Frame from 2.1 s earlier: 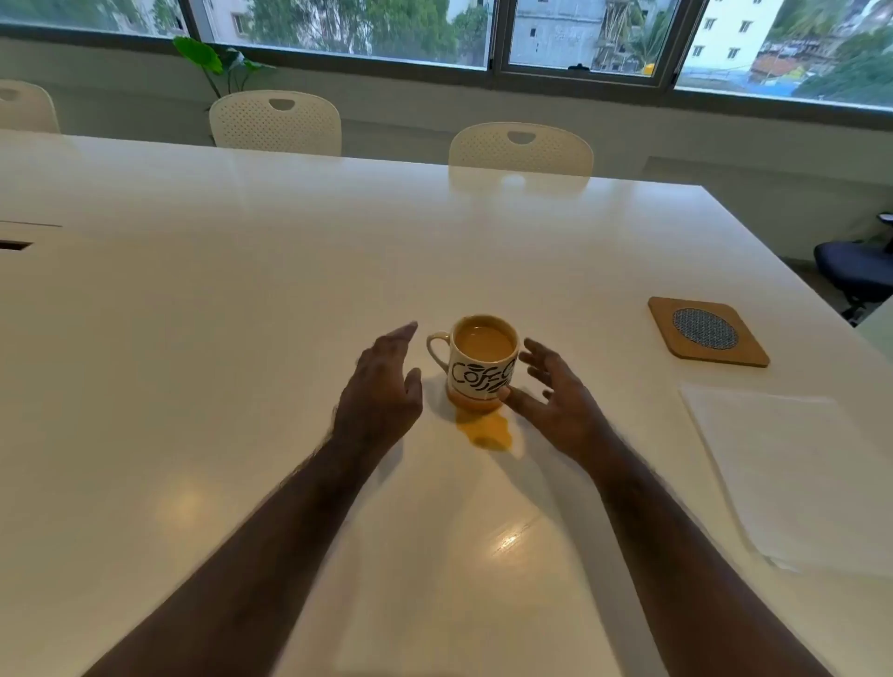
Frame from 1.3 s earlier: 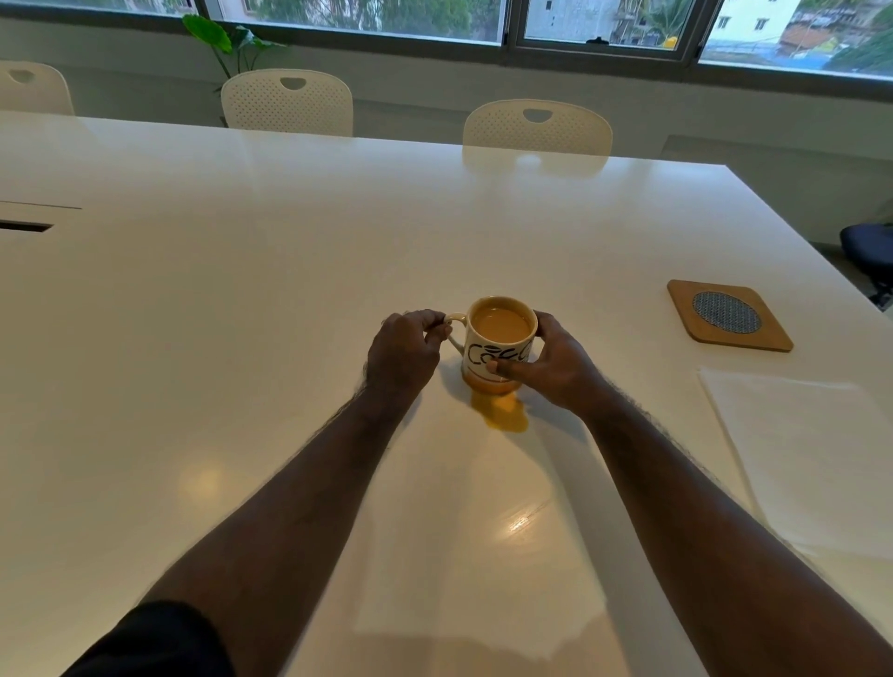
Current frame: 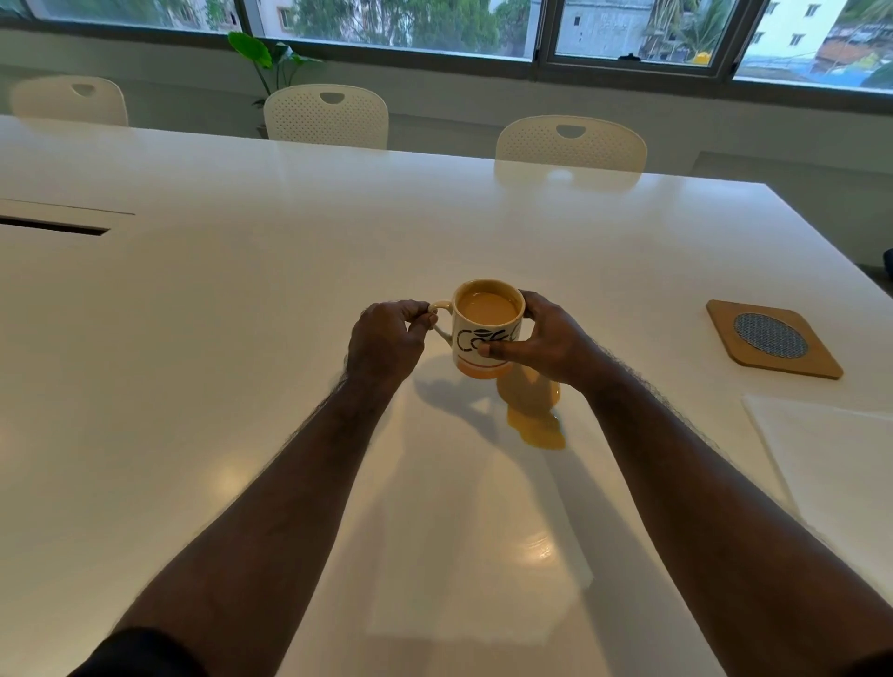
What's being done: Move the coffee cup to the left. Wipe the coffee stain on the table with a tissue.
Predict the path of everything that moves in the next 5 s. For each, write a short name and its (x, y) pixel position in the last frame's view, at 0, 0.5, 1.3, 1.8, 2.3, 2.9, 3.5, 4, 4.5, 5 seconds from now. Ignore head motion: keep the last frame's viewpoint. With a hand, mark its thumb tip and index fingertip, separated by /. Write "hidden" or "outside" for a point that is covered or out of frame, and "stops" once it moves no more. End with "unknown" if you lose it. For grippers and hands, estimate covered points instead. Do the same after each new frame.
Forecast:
white and orange coffee mug with black lettering: (487, 329) (408, 325) (366, 328) stops
white paper tissue: (841, 475) (841, 475) (841, 475) (841, 475) (841, 475) (841, 475) (841, 475) (841, 475) (841, 475) outside
left hand: (428, 311)/(424, 303) (352, 312)/(350, 306) (309, 319)/(305, 312) (310, 321)/(306, 316) (312, 319)/(299, 301) (391, 356)/(398, 319) (703, 485)/(692, 418) (811, 555)/(831, 511) (846, 592)/(854, 554) (845, 528)/(855, 528)
right hand: (479, 349)/(494, 295) (407, 345)/(418, 293) (365, 348)/(372, 296) (366, 350)/(375, 300) (382, 358)/(405, 293) (513, 431)/(541, 369) (734, 533)/(764, 467) outside outside outside

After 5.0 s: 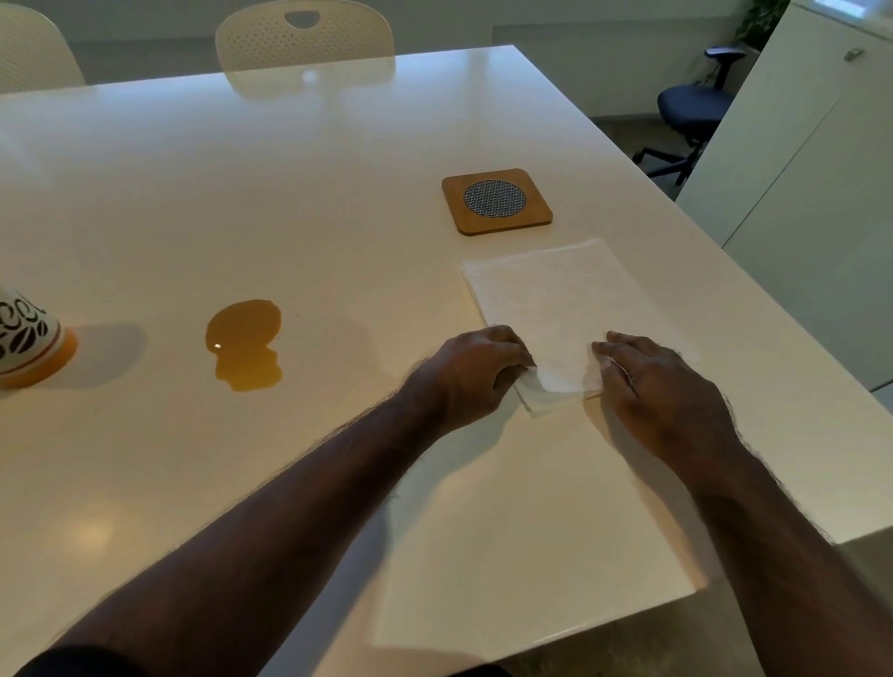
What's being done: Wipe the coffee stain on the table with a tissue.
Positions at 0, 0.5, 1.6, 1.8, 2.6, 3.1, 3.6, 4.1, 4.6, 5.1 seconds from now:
white paper tissue: (572, 317) (568, 300) (512, 270) (465, 281) (310, 336) (199, 331) (198, 314) (224, 242) (254, 333) (264, 336)
left hand: (518, 360)/(530, 356) (541, 307)/(551, 287) (371, 301)/(346, 244) (345, 298)/(295, 226) (154, 316)/(143, 286) (66, 257)/(75, 228) (19, 228)/(49, 205) (109, 247)/(123, 216) (170, 377)/(190, 339) (215, 371)/(203, 339)
right hand: (609, 358)/(597, 341) (613, 328)/(598, 305) (583, 245)/(576, 205) (531, 250)/(528, 211) (398, 308)/(371, 273) (247, 286)/(240, 227) (217, 331)/(221, 302) (245, 244)/(231, 228) (287, 349)/(259, 311) (241, 363)/(278, 319)

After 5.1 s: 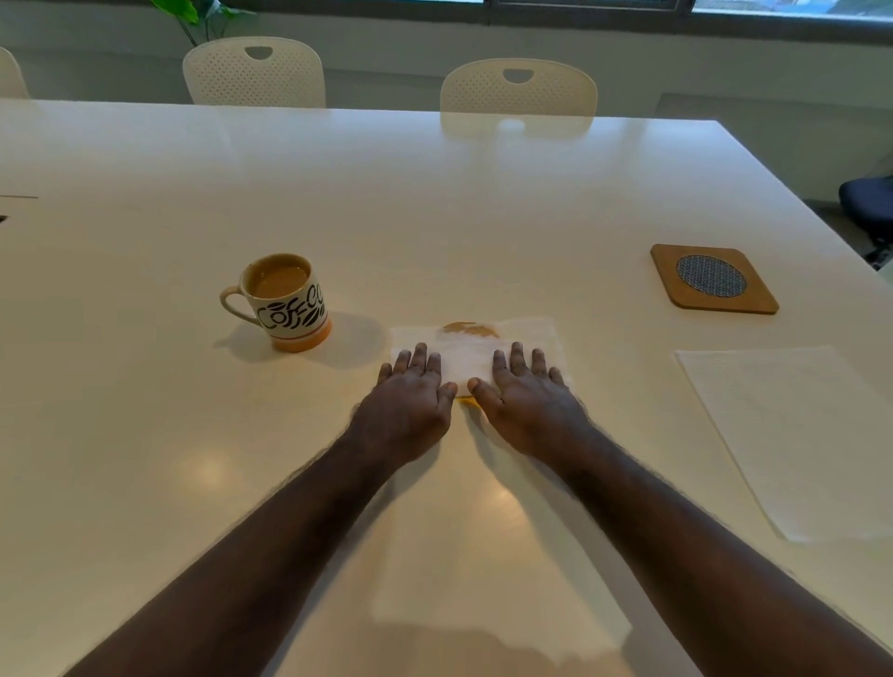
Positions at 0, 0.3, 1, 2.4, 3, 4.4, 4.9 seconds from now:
white paper tissue: (470, 357) (462, 349) (443, 326) (501, 350) (463, 308) (483, 384) (498, 337)
left hand: (450, 383)/(434, 349) (443, 377)/(429, 347) (432, 370)/(428, 348) (490, 401)/(494, 363) (449, 357)/(451, 322) (481, 451)/(481, 396) (488, 384)/(488, 341)
right hand: (476, 382)/(500, 348) (469, 366)/(491, 332) (440, 369)/(436, 329) (472, 412)/(498, 353) (437, 364)/(458, 313) (468, 464)/(477, 390) (471, 388)/(490, 332)

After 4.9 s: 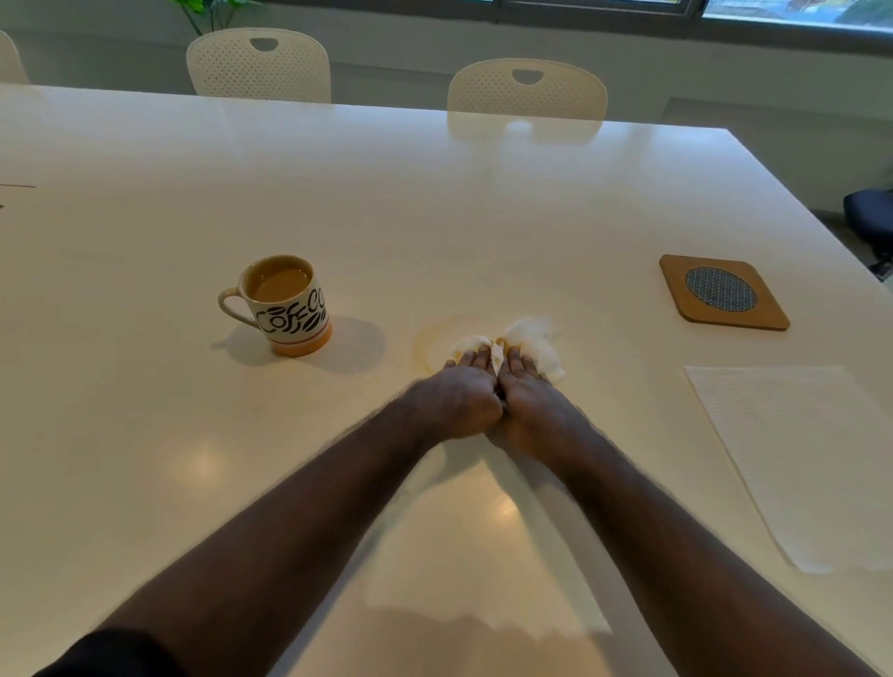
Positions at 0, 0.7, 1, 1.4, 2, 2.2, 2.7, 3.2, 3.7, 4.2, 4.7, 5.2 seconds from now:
white paper tissue: (504, 348) (421, 325) (409, 358) (446, 394) (521, 384) (517, 379) (486, 364) (552, 306) (412, 316) (453, 420) (498, 342) (553, 358)
left hand: (492, 396)/(493, 350) (426, 380)/(409, 346) (424, 418)/(403, 372) (459, 468)/(446, 403) (507, 439)/(519, 394) (491, 414)/(499, 378) (380, 420)/(358, 373) (377, 426)/(350, 376) (374, 425)/(351, 376) (362, 428)/(348, 377) stops
right hand: (474, 400)/(495, 342) (411, 387)/(404, 336) (408, 422)/(396, 367) (440, 468)/(435, 399) (518, 423)/(522, 375) (510, 411)/(528, 363) (461, 407)/(477, 361) (546, 334)/(544, 311) (409, 348)/(408, 331) (484, 469)/(459, 435) (507, 379)/(494, 355) (570, 403)/(552, 374)

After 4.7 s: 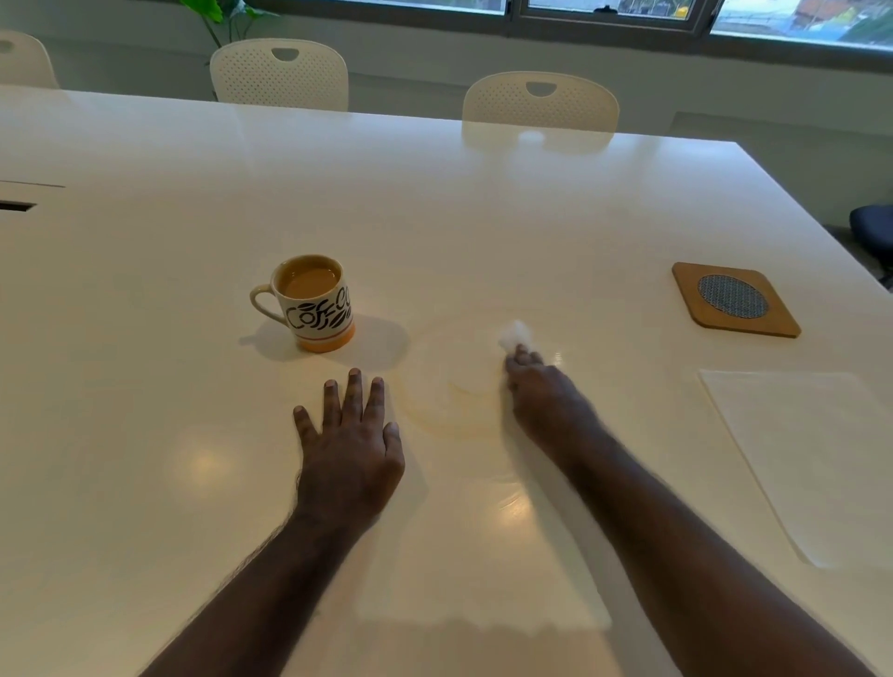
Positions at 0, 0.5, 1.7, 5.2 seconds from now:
white paper tissue: (518, 342) (571, 359) (591, 352) (447, 301)
left hand: (389, 423)/(373, 374) (387, 422)/(371, 373) (386, 422)/(371, 373) (313, 437)/(294, 390)
right hand: (527, 378)/(513, 356) (588, 403)/(569, 375) (600, 384)/(589, 370) (453, 338)/(456, 337)

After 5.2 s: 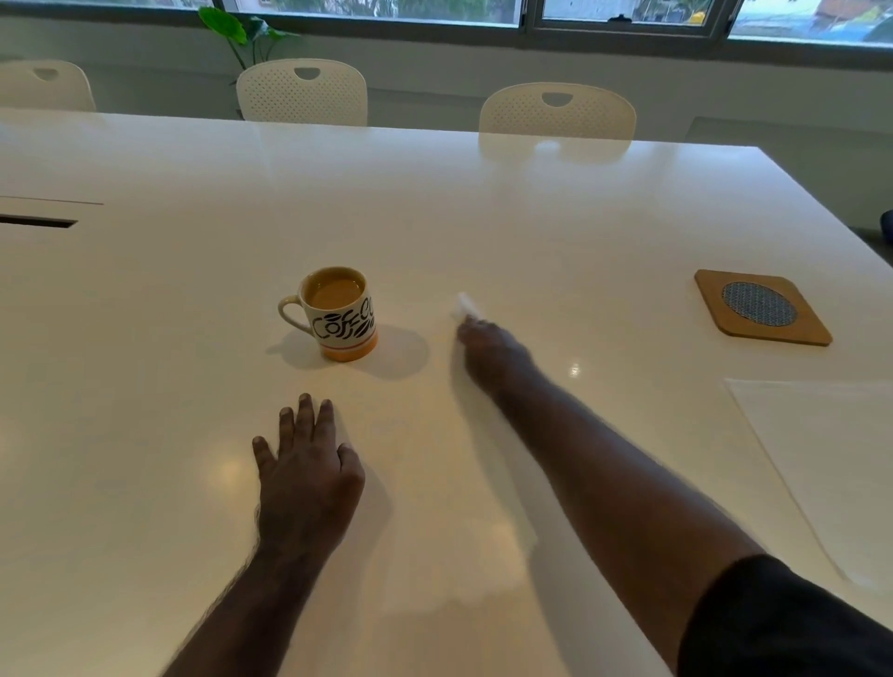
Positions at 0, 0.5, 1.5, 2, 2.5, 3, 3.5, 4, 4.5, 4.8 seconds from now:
white and orange coffee mug with black lettering: (339, 314) (339, 314) (339, 314) (338, 313) (339, 311) (338, 308) (318, 292) (298, 275) (292, 274) (288, 276)
white paper tissue: (469, 310) (478, 470) (523, 345) (488, 357) (465, 345) (451, 340) (415, 305) (351, 319) (325, 348) (408, 307)
left hand: (339, 444)/(320, 398) (337, 445)/(320, 395) (282, 333)/(260, 298) (298, 302)/(299, 299) (297, 304)/(298, 299) (293, 298)/(296, 291) (270, 285)/(272, 275) (251, 270)/(251, 259) (245, 266)/(246, 259) (240, 267)/(241, 260)
right hand: (476, 347)/(478, 345) (548, 514)/(496, 488) (546, 377)/(530, 351) (503, 356)/(490, 341) (479, 345)/(472, 333) (461, 337)/(456, 325) (424, 326)/(416, 320) (346, 316)/(357, 333) (349, 371)/(339, 353) (410, 322)/(413, 330)

